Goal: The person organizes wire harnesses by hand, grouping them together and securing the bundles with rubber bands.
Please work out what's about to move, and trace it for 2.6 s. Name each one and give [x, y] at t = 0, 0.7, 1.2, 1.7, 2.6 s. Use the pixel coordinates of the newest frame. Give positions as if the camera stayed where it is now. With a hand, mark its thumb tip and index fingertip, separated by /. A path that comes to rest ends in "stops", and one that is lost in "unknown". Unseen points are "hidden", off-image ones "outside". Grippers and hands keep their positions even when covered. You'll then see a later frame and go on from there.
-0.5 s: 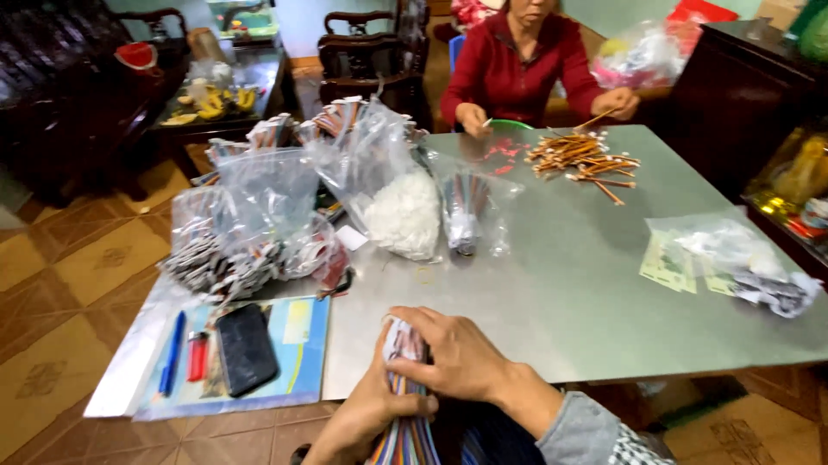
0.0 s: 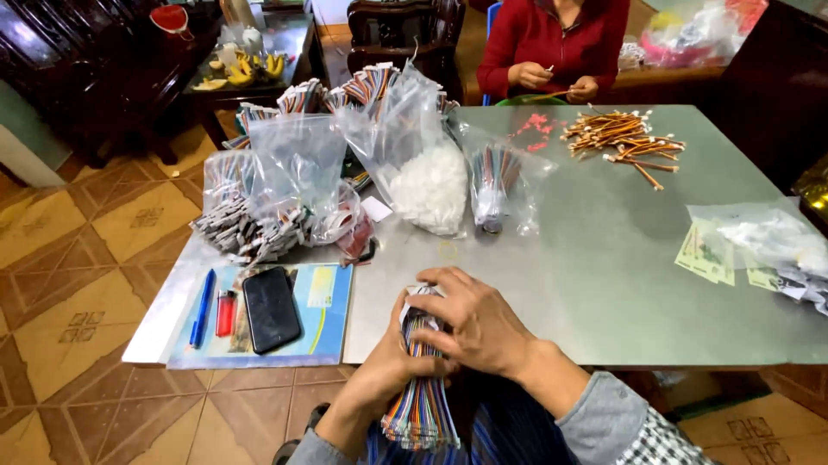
bundle of multicolored wire harnesses: [420, 372] [418, 368] [418, 357] [424, 350] [424, 364]
crumpled grey-white paper wrapper: [419, 307] [486, 265] [495, 212] [478, 237] [519, 227]
left hand: [448, 370]/[403, 292] [444, 363]/[434, 315] [443, 368]/[437, 317] [447, 363]/[441, 317] [451, 367]/[444, 317]
right hand: [416, 332]/[409, 301] [513, 230]/[518, 218] [529, 206]/[519, 199] [500, 206]/[517, 193] [523, 220]/[518, 217]

